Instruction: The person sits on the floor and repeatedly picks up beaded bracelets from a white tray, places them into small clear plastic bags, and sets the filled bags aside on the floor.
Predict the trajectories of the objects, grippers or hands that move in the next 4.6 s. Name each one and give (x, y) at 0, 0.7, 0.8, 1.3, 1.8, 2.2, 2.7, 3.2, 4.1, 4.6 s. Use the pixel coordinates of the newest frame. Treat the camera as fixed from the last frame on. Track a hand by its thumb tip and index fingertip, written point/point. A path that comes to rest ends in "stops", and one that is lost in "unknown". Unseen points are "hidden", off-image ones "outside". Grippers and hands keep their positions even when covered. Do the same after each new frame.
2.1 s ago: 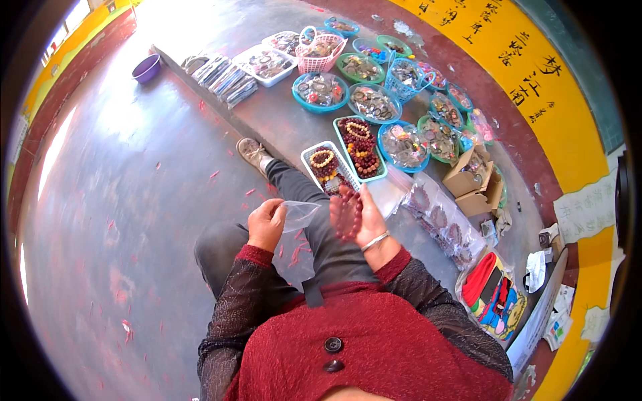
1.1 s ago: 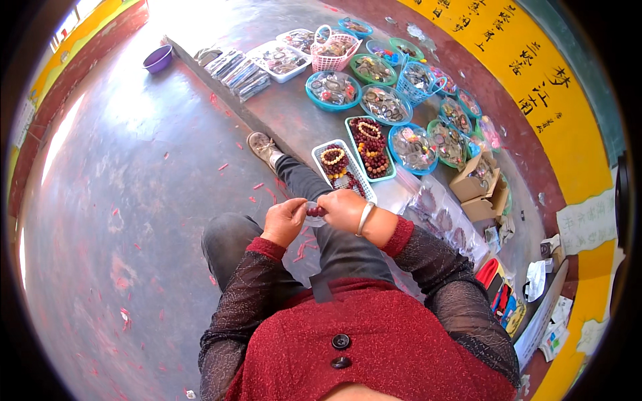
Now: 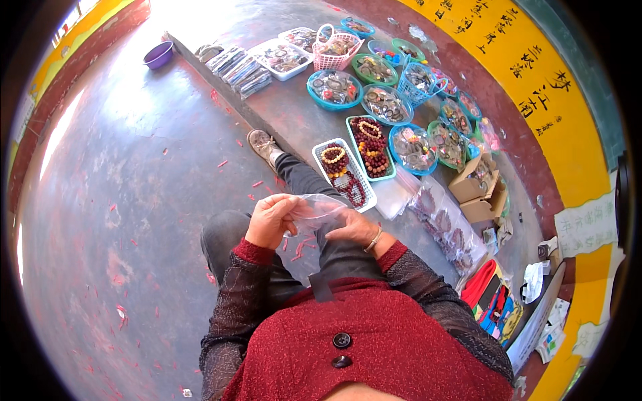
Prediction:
dark red beaded bracelet: hidden (332, 215) (332, 215) (331, 218) (324, 222) (326, 227) (331, 229) (332, 216) (449, 231) (468, 259)
clear zip bag: (318, 213) (327, 192) (327, 192) (327, 194) (323, 203) (332, 203) (333, 203) (324, 192) (457, 217) (474, 253)
left hand: (291, 198)/(301, 202) (316, 217)/(319, 214) (316, 216)/(317, 214) (316, 213)/(322, 211) (303, 201)/(316, 207) (305, 202)/(323, 208) (329, 236)/(337, 222) (312, 215)/(318, 206) (306, 216)/(309, 213) (297, 218)/(299, 217)
right hand: (329, 236)/(317, 212) (342, 207)/(331, 203) (342, 207)/(331, 203) (344, 211)/(335, 205) (343, 209)/(332, 205) (365, 186)/(357, 185) (361, 176)/(352, 176) (336, 215)/(331, 208) (455, 236)/(452, 233) (479, 258)/(477, 257)

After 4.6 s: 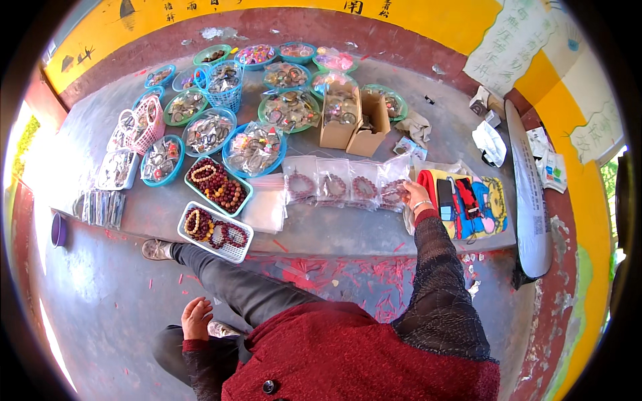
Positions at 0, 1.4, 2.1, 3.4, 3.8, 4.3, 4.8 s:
clear zip bag: hidden hidden (277, 200) (221, 279) (226, 291) (217, 284) (223, 294)
left hand: (199, 303)/(202, 299) (153, 303)/(161, 307) (159, 287)/(165, 286) (181, 280)/(206, 280) (194, 288)/(192, 278) (182, 309)/(183, 303) (185, 310)/(186, 303)
right hand: (405, 182)/(403, 182) (330, 201)/(331, 202) (284, 224)/(285, 223) (233, 314)/(229, 310) (234, 320)/(230, 315) (213, 289)/(209, 278) (215, 293)/(215, 293)

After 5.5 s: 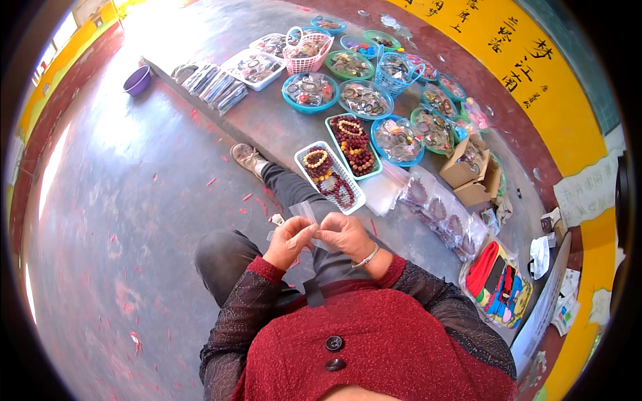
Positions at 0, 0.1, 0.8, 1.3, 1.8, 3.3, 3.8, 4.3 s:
clear zip bag: (305, 229) (302, 229) (304, 232) (309, 252) (296, 248) (300, 235) stops
left hand: (312, 228)/(315, 229) (309, 226)/(312, 227) (298, 229)/(296, 214) (301, 233)/(302, 230) (294, 230)/(292, 229) (294, 226)/(297, 221) (286, 219)/(286, 214) (288, 217)/(287, 213)
right hand: (317, 233)/(323, 234) (314, 234)/(319, 235) (316, 235)/(323, 231) (320, 225)/(323, 218) (306, 244)/(304, 233) (304, 256)/(299, 247) (346, 185)/(340, 178) (342, 190)/(341, 188)

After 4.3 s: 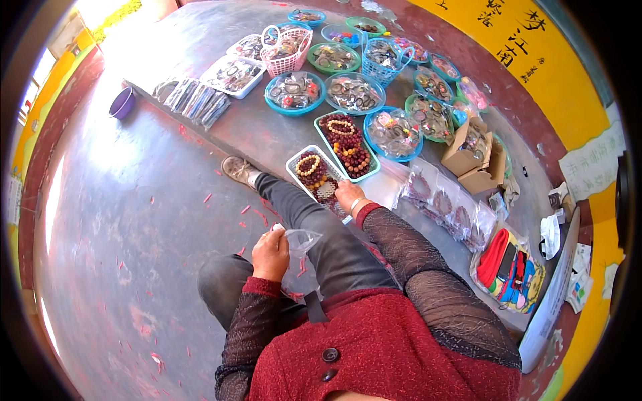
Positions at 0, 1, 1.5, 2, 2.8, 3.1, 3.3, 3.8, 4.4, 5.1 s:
dark red beaded bracelet: (340, 205) (351, 197) (376, 205) (359, 223) (348, 235) (308, 248) (298, 248) (297, 253) (295, 253) hidden
left hand: (284, 236)/(282, 232) (283, 236)/(282, 233) (281, 237)/(280, 234) (283, 238)/(282, 234) (282, 239)/(281, 236) (287, 241)/(286, 236) (285, 241)/(283, 235) (292, 243)/(292, 244) (283, 240)/(289, 244) (269, 238)/(279, 242)
right hand: (340, 193)/(338, 191) (351, 198)/(346, 195) (401, 188)/(377, 185) (394, 199)/(348, 193) (359, 218)/(344, 220) (323, 241)/(310, 236) (311, 243)/(302, 236) (303, 254)/(296, 249) (304, 246)/(293, 237) (310, 248)/(302, 240)

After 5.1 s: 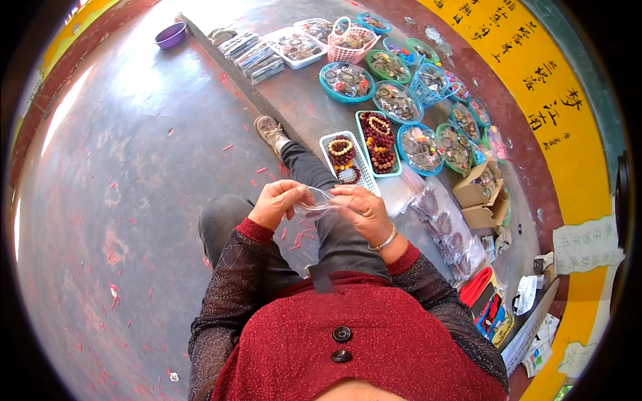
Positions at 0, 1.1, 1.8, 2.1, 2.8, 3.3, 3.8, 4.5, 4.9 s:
clear zip bag: (319, 203) (316, 161) (355, 191) (422, 205) (489, 245) (462, 241) (475, 216) (451, 220) (451, 220)
dark red beaded bracelet: hidden (324, 192) (364, 212) (426, 220) (482, 252) (456, 246) (471, 223) (446, 226) (447, 225)
left hand: (302, 188)/(308, 196) (299, 178)/(316, 176) (279, 177)/(289, 173) (282, 178)/(289, 178) (286, 185)/(291, 186) (292, 188)/(295, 190) (291, 192)/(294, 192) (300, 193)/(304, 195) (305, 195)/(309, 198)
right hand: (338, 209)/(334, 199) (350, 194)/(335, 186) (366, 207)/(360, 197) (415, 219)/(410, 211) (483, 256)/(481, 255) (457, 252)/(452, 252) (475, 222)/(471, 222) (443, 232)/(438, 234) (424, 235)/(420, 236)

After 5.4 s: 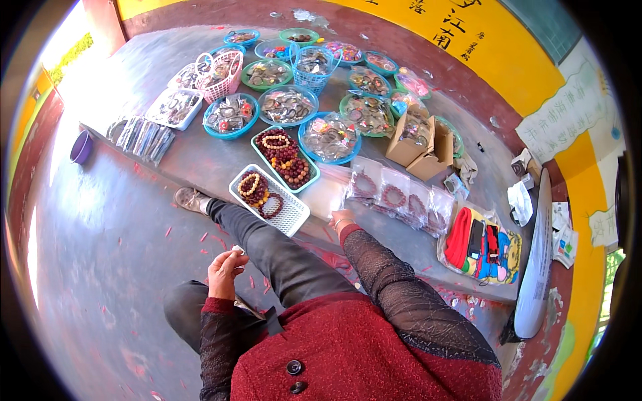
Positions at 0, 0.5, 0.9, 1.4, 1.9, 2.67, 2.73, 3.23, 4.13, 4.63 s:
clear zip bag: (331, 190) (331, 194) (333, 202) (322, 205) (243, 256) (252, 280) (252, 280) (255, 278) (259, 288) (262, 286)
left hand: (232, 254)/(238, 252) (235, 254)/(241, 252) (237, 256)/(243, 254) (240, 255)/(250, 255) (216, 256)/(235, 241) (250, 271)/(254, 268) (251, 271)/(254, 268) (257, 274)/(256, 271) (262, 278)/(261, 277) (259, 275)/(255, 260)
right hand: (330, 211)/(331, 215) (343, 210)/(340, 214) (351, 213)/(349, 215) (337, 201)/(332, 199) (279, 243)/(272, 246) (266, 266)/(256, 254) (266, 267)/(255, 256) (265, 274)/(256, 267) (275, 283)/(269, 278) (275, 272)/(269, 274)

